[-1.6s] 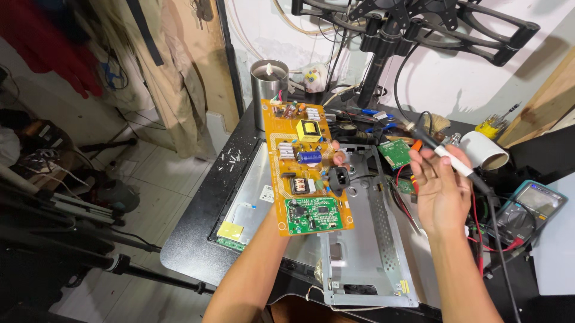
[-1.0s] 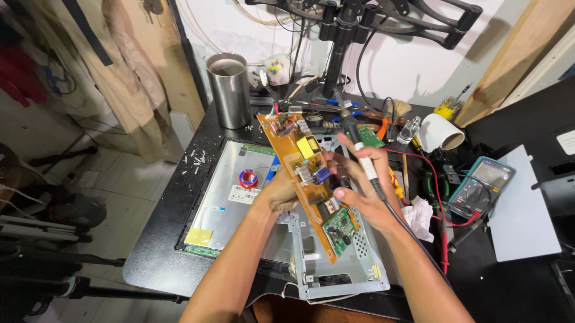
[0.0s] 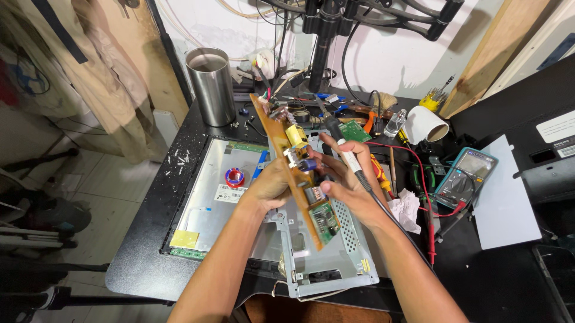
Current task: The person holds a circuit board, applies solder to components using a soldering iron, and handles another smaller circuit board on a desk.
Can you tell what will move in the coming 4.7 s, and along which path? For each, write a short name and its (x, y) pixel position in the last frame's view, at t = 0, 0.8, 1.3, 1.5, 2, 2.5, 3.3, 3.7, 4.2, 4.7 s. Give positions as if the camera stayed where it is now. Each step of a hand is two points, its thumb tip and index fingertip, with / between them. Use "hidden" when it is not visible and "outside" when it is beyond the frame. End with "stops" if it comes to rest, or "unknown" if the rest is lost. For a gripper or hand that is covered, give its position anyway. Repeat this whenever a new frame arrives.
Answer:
orange and green power supply circuit board: (296, 170) (318, 140) (321, 139) (329, 136) (333, 133) (334, 131) (316, 122) (294, 137) (280, 138) (279, 133)
soldering iron with white and black handle: (342, 144) (386, 134) (391, 136) (401, 137) (409, 134) (414, 133) (395, 131) (351, 157) (373, 155) (390, 143)
left hand: (309, 161)/(312, 153) (292, 143)/(294, 138) (295, 144)/(300, 138) (302, 147)/(307, 131) (312, 157)/(311, 127) (314, 161)/(310, 126) (298, 146)/(282, 117) (299, 140)/(285, 126) (250, 125)/(304, 121) (237, 121)/(309, 118)
right hand: (321, 186)/(339, 148) (369, 149)/(384, 136) (366, 150)/(388, 134) (372, 148)/(398, 133) (377, 146)/(405, 133) (380, 145)/(410, 132) (361, 149)/(394, 134) (315, 187)/(352, 160) (347, 187)/(369, 156) (362, 157)/(387, 147)

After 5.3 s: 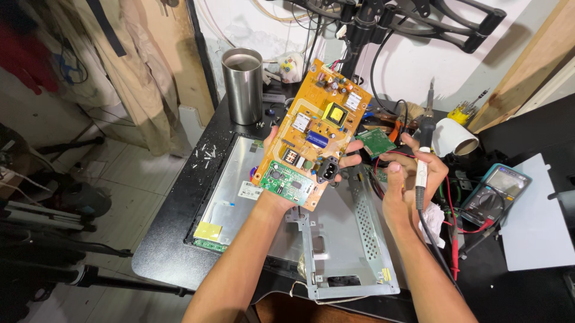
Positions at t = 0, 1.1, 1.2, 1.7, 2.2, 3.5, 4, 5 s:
orange and green power supply circuit board: (314, 135) (336, 150) (333, 150) (337, 154) (297, 128) (361, 168) (344, 156) (349, 163)
soldering iron with white and black handle: (423, 153) (428, 152) (428, 151) (427, 152) (466, 146) (429, 146) (445, 150) (455, 149)
left hand: (272, 120)/(343, 124) (303, 127)/(361, 130) (303, 126)/(355, 130) (308, 138)/(348, 144) (272, 114)/(306, 108) (387, 189)/(342, 138) (321, 144)/(365, 140) (320, 140)/(378, 145)
right hand: (391, 165)/(420, 156) (390, 166)/(420, 156) (390, 165)/(421, 154) (386, 165)/(419, 153) (427, 153)/(458, 146) (391, 159)/(426, 147) (414, 156)/(439, 151) (408, 156)/(449, 150)

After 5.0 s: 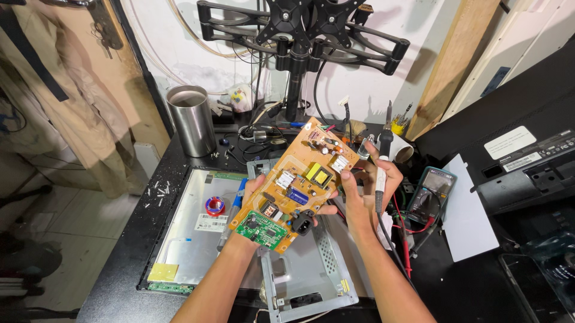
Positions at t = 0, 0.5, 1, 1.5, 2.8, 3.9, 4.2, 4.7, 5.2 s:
orange and green power supply circuit board: (295, 186) (296, 186) (327, 187) (327, 183) (286, 177) (295, 185) stops
soldering iron with white and black handle: (383, 161) (384, 162) (375, 168) (376, 174) (371, 160) stops
left hand: (263, 168)/(317, 166) (267, 178)/(318, 171) (332, 224)/(309, 164) (335, 218)/(301, 163) (249, 158)/(307, 154) (264, 162)/(318, 162) (261, 162)/(316, 162) stops

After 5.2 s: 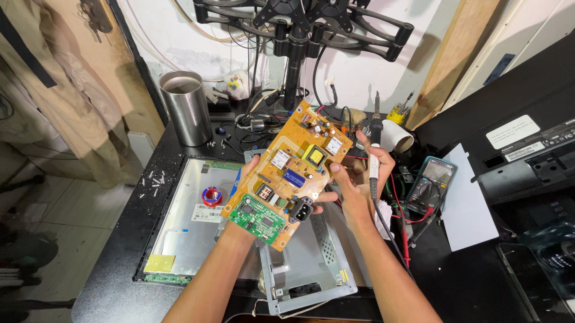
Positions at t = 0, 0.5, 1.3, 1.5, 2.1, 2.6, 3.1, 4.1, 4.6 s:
orange and green power supply circuit board: (288, 174) (285, 180) (291, 178) (289, 177) (286, 174) (289, 173) (287, 175) (309, 189) (309, 189)
soldering iron with white and black handle: (375, 150) (368, 148) (358, 153) (350, 154) (355, 155) (368, 153) (374, 153) (383, 157) (382, 161)
left hand: (256, 150)/(313, 148) (261, 153)/(305, 153) (273, 164)/(300, 167) (269, 163)/(297, 164) (265, 161)/(296, 162) (265, 161)/(307, 154) (260, 155)/(307, 148) (292, 186)/(318, 167) (293, 187)/(318, 165)
right hand: (335, 166)/(369, 151) (321, 174)/(362, 148) (313, 181)/(352, 152) (304, 187)/(342, 159) (316, 177)/(347, 157) (338, 168)/(362, 154) (343, 165)/(369, 155) (356, 160)/(380, 155) (355, 162)/(381, 159)

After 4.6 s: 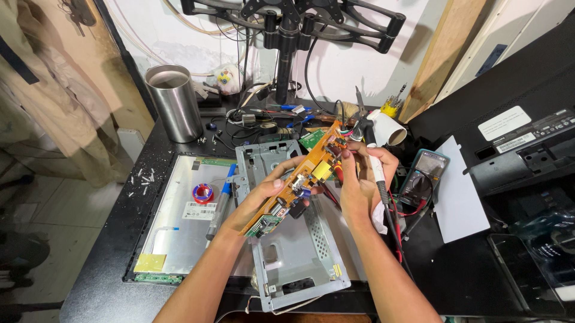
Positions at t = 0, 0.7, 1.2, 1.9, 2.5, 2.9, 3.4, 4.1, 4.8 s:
orange and green power supply circuit board: (299, 182) (318, 177) (318, 178) (277, 163) (277, 166) (280, 166) (300, 183) (316, 183) (317, 185)
soldering iron with white and black handle: (373, 153) (378, 152) (374, 147) (363, 145) (365, 149) (365, 148) (362, 145) (356, 133) (367, 140)
left hand: (282, 181)/(308, 158) (322, 222)/(307, 161) (321, 222)/(309, 162) (242, 153)/(294, 142) (242, 153)/(296, 144) (250, 158)/(298, 150) (290, 199)/(296, 151) (315, 223)/(306, 158) (315, 224)/(306, 161)
right hand: (346, 154)/(372, 151) (370, 154)/(372, 148) (360, 153)/(373, 147) (348, 154)/(363, 148) (334, 160)/(363, 151) (335, 159)/(363, 151) (347, 157)/(362, 150) (347, 157)/(367, 144) (357, 155)/(375, 147)

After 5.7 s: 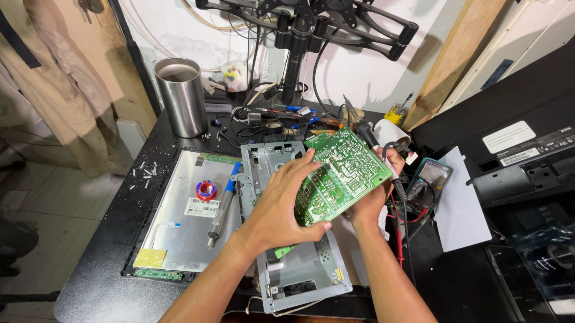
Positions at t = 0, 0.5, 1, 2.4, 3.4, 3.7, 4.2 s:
orange and green power supply circuit board: (325, 188) (323, 189) (290, 177) (315, 181) (313, 181) (295, 178) (293, 178)
left hand: (324, 228)/(317, 163) (322, 227)/(314, 163) (271, 161)/(313, 158) (320, 210)/(300, 151) (312, 198)/(301, 154) (275, 163)/(315, 161) (271, 158)/(314, 153)
right hand: (384, 152)/(376, 156) (369, 165)/(382, 159) (347, 158)/(352, 149) (349, 157)/(370, 148) (356, 154)/(375, 146) (349, 156)/(372, 146) (340, 158)/(351, 138)

